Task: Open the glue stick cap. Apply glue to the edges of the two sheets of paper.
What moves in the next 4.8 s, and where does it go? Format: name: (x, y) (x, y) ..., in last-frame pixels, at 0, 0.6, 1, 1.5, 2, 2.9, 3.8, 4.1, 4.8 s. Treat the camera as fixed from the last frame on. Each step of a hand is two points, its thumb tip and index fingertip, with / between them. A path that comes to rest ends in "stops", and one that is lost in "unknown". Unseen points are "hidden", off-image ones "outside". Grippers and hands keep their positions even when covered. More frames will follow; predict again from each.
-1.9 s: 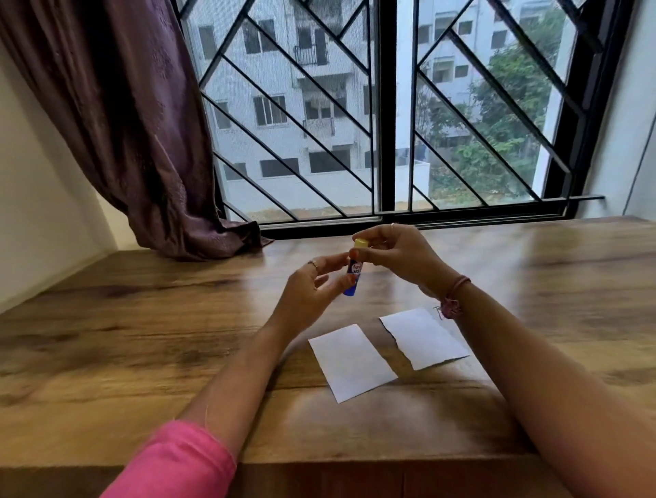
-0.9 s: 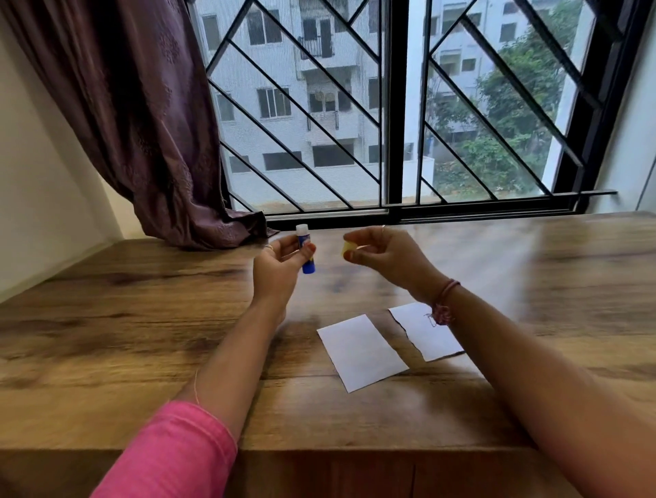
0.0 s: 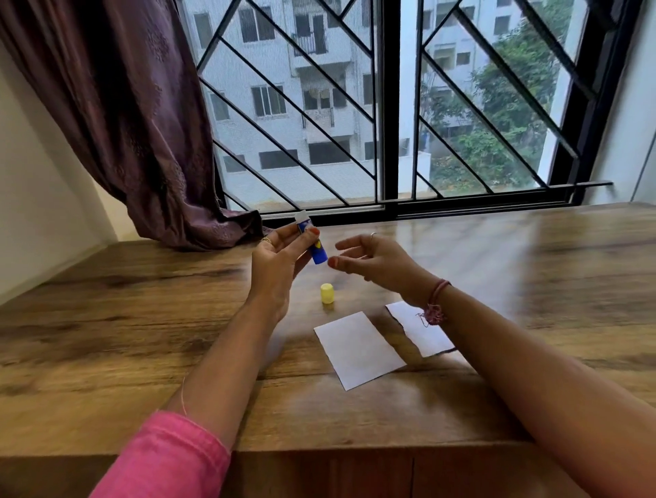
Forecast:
blue glue stick: (312, 239) (340, 246) (343, 248) (348, 250) stops
left hand: (315, 232)/(306, 224) (338, 245)/(337, 237) (346, 249)/(343, 243) stops
right hand: (331, 263)/(335, 250) (344, 276)/(350, 262) (360, 270)/(351, 273) (359, 272)/(350, 268) (369, 259)/(344, 283) (373, 248)/(348, 269) (360, 272)/(356, 269) (371, 258)/(345, 280) (368, 259)/(342, 279)

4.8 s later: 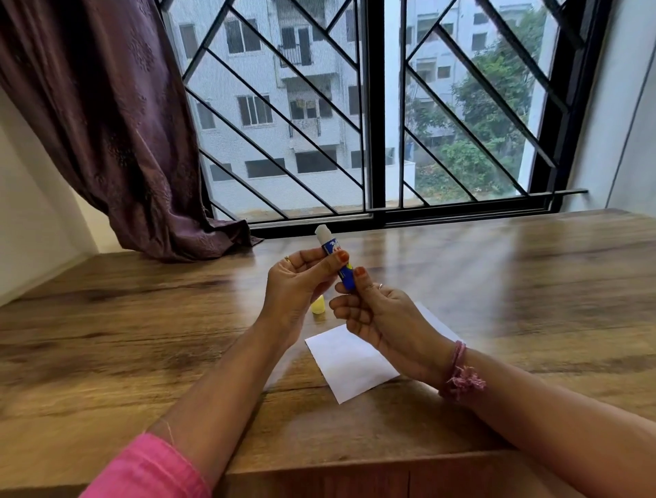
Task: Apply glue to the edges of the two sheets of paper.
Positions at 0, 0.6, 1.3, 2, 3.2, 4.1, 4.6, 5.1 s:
blue glue stick: (338, 261) (339, 260) (373, 252) (410, 249) (423, 331) (376, 341) stops
white sheet of paper: (350, 362) (350, 362) (350, 362) (374, 372) (403, 398) stops
left hand: (340, 261)/(335, 253) (345, 263)/(338, 255) (359, 290)/(356, 277) (371, 374)/(370, 340) (361, 351)/(344, 342) (337, 372)/(337, 353) stops
right hand: (359, 268)/(333, 289) (351, 282)/(337, 281) (380, 247)/(362, 248) (409, 238)/(402, 247) (415, 349)/(395, 349) (356, 354)/(360, 357) (357, 350)/(367, 353) (354, 354)/(366, 357)

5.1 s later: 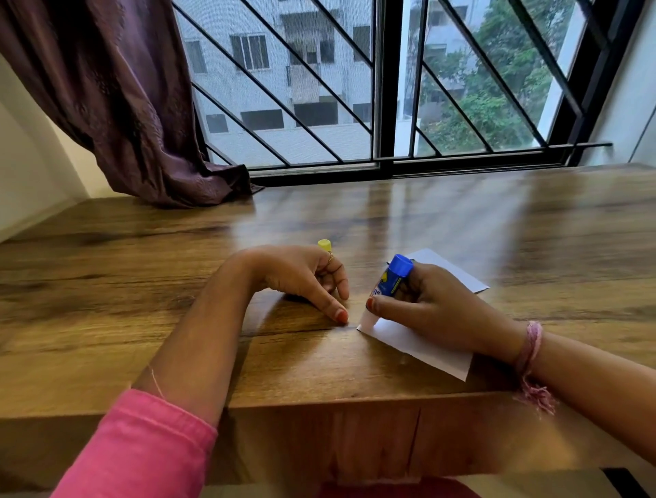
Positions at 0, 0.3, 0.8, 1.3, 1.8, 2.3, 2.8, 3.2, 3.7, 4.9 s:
blue glue stick: (386, 287) (386, 288) (390, 282) (394, 277) (400, 266) (414, 264) (399, 285) (404, 283) (408, 276) (404, 283)
left hand: (346, 314)/(347, 299) (346, 317)/(347, 300) (348, 318)/(344, 302) (349, 317)/(337, 302) (388, 373)/(389, 328) (415, 405)/(397, 330) (412, 399)/(390, 332) (413, 398)/(390, 331) (414, 404)/(398, 328) (413, 398)/(392, 329)
right hand: (366, 297)/(378, 301) (366, 299)/(379, 304) (369, 292)/(380, 300) (375, 288)/(384, 294) (382, 275)/(387, 282) (395, 268)/(389, 265) (384, 293)/(390, 289) (390, 292)/(389, 289) (395, 285)/(395, 280) (392, 292)/(391, 288)

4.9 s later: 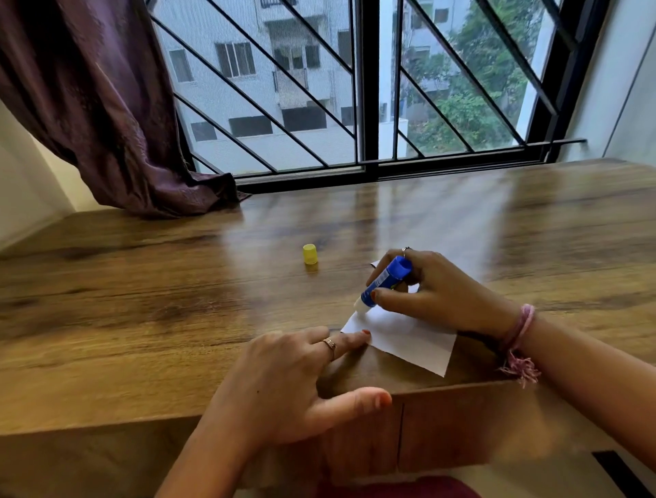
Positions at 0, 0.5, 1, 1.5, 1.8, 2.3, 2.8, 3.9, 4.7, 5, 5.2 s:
blue glue stick: (384, 283) (392, 272) (394, 268) (392, 272) (402, 255) (427, 283) (446, 264) (411, 276) (414, 282) (415, 282) (417, 293)
white sheet of paper: (401, 331) (402, 328) (402, 328) (401, 328) (401, 327) (398, 336) (374, 332) (355, 331) stops
left hand: (392, 393)/(374, 329) (393, 396)/(377, 327) (391, 403)/(382, 324) (392, 403)/(382, 323) (393, 402)/(381, 324) (375, 366)/(365, 321) (363, 342)/(349, 318) (339, 339)/(342, 314) (337, 338)/(342, 315) (338, 333)/(342, 313) (337, 331)/(342, 314)
right hand: (373, 292)/(372, 289) (379, 281)/(380, 277) (380, 276)/(386, 272) (377, 278)/(381, 274) (386, 260)/(389, 260) (414, 284)/(406, 282) (436, 267)/(422, 262) (405, 277)/(403, 275) (406, 283)/(404, 282) (407, 287)/(405, 285) (407, 294)/(406, 294)

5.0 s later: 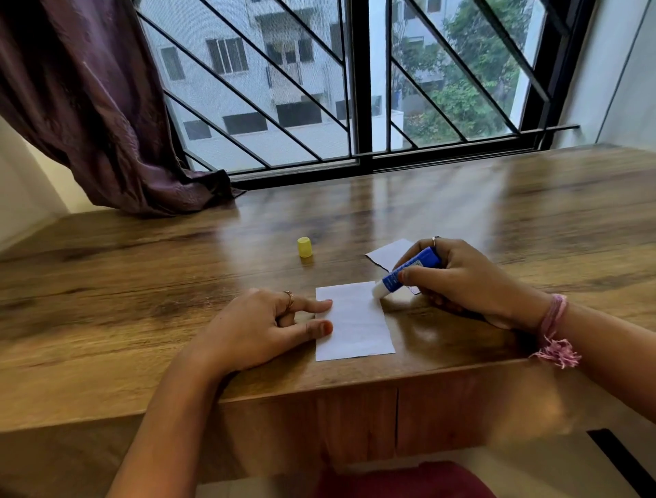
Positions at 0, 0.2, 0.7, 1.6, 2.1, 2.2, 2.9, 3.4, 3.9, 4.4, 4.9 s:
blue glue stick: (408, 271) (410, 281) (410, 285) (412, 293) (416, 305) (413, 299) (417, 306) (431, 243) (427, 258) (414, 269) (412, 272)
white sheet of paper: (354, 320) (353, 319) (353, 320) (352, 321) (353, 321) (352, 321) (353, 321) (350, 310) (343, 301) stops
left hand: (332, 323)/(336, 303) (331, 321)/(337, 304) (329, 323)/(337, 303) (328, 323)/(337, 304) (329, 324)/(336, 304) (330, 324)/(335, 305) (328, 321)/(335, 303) (338, 311)/(323, 301) (322, 288)/(328, 279) (326, 312)/(346, 301) (326, 311)/(346, 299)
right hand: (400, 276)/(398, 274) (400, 283)/(399, 283) (399, 287)/(400, 286) (400, 298)/(403, 300) (410, 308)/(407, 310) (407, 304)/(402, 305) (409, 309)/(406, 311) (427, 240)/(418, 242) (418, 256)/(410, 253) (402, 269)/(400, 268) (403, 271)/(399, 269)

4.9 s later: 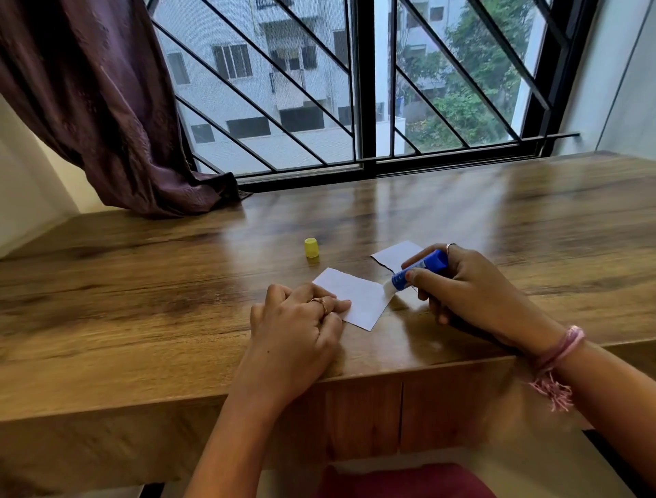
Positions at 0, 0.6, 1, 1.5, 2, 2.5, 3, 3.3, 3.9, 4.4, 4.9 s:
blue glue stick: (417, 271) (412, 277) (411, 280) (405, 289) (403, 291) (400, 298) (400, 300) (412, 277) (452, 244) (450, 248) (419, 264)
left hand: (334, 308)/(353, 297) (332, 307)/(351, 297) (333, 308)/(351, 296) (333, 304)/(351, 296) (335, 305)/(352, 296) (332, 305)/(352, 295) (331, 303)/(351, 294) (331, 303)/(351, 296) (333, 286)/(355, 277) (333, 309)/(369, 307) (333, 299)/(364, 296)
right hand: (408, 270)/(404, 269) (402, 277)/(399, 276) (402, 280)/(398, 280) (397, 293)/(391, 288) (393, 297)/(387, 289) (392, 302)/(383, 293) (391, 306)/(380, 296) (406, 280)/(396, 271) (445, 243)/(441, 235) (442, 246)/(437, 239) (411, 265)/(406, 256)

